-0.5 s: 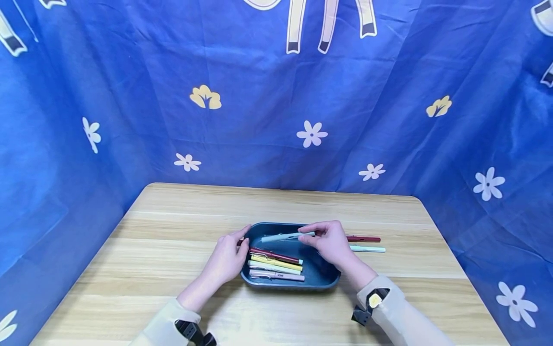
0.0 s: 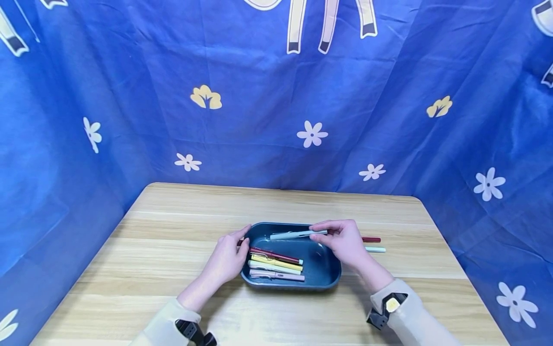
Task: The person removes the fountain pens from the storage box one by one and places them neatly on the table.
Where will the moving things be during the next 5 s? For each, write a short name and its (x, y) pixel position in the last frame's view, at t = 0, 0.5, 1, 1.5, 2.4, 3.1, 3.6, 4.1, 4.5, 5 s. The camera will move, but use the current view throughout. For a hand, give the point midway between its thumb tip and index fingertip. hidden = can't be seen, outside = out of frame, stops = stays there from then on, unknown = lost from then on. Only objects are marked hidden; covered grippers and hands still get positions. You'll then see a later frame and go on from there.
gray-blue fountain pen: (299, 235) (319, 232) (342, 234) (362, 237) (374, 248) (370, 256) stops
right hand: (296, 233) (317, 232) (338, 235) (359, 240) (369, 251) (363, 257) stops

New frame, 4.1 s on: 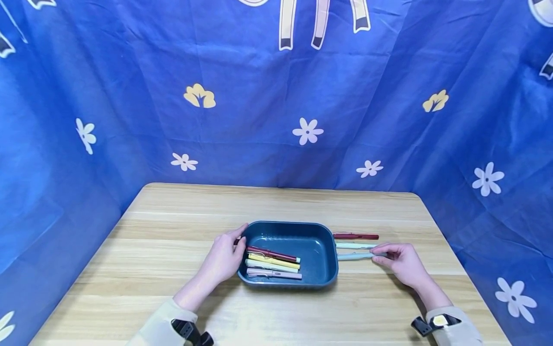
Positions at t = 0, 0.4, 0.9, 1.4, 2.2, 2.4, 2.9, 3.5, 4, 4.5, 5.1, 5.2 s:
gray-blue fountain pen: (362, 256) (362, 254) (361, 257) (350, 262) stops
right hand: (358, 256) (358, 256) (358, 256) (359, 250) (344, 230) (336, 230) (315, 233) (295, 236) (280, 241) (270, 246) (265, 258) (265, 259)

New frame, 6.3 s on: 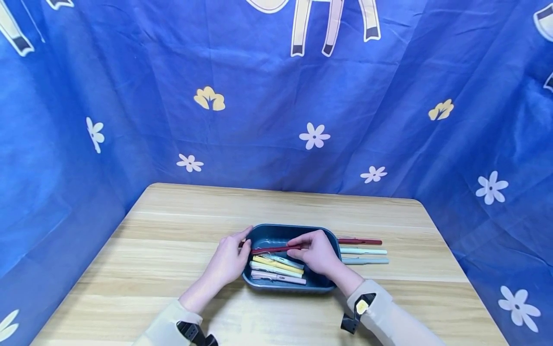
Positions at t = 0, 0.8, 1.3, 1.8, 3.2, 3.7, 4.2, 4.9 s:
dark red fountain pen: (280, 249) (283, 246) (294, 240) (316, 239) (380, 248) (384, 257) (382, 267) (381, 270)
right hand: (272, 251) (278, 246) (292, 240) (314, 238) (375, 249) (377, 259) (372, 268) (370, 272)

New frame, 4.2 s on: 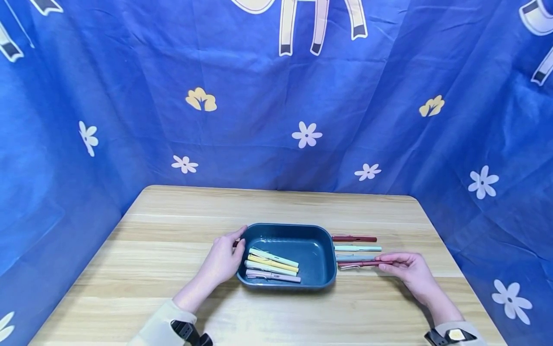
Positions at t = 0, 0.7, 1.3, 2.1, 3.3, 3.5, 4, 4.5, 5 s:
dark red fountain pen: (366, 263) (364, 265) (364, 265) (355, 270) stops
right hand: (366, 265) (364, 269) (362, 269) (364, 265) (336, 233) (326, 234) (305, 235) (289, 236) (274, 245)

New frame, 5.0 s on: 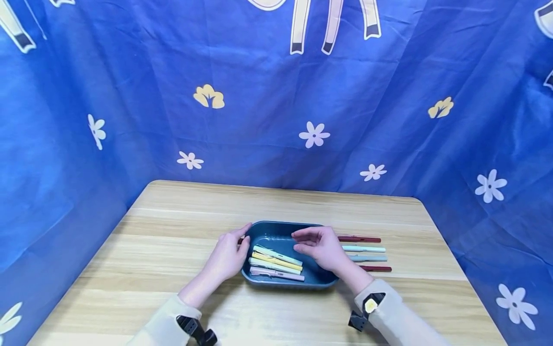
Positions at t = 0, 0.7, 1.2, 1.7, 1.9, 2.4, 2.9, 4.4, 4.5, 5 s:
mint green fountain pen: (278, 256) (278, 256) (279, 256) (280, 252) (282, 248) (281, 248) (281, 249) (288, 241) (290, 241) (302, 238)
right hand: (279, 243) (271, 254) (270, 260) (272, 253) (273, 247) (272, 248) (272, 249) (285, 242) (287, 241) (301, 239)

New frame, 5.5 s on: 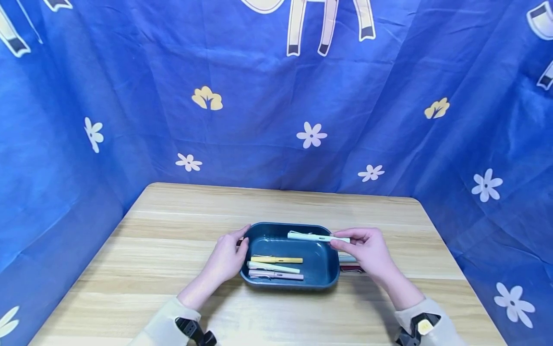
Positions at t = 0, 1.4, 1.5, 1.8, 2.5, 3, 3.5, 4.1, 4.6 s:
mint green fountain pen: (319, 237) (368, 258) (370, 261) (374, 269) (372, 279) (369, 282) stops
right hand: (318, 240) (372, 261) (373, 264) (377, 271) (375, 282) (370, 284) stops

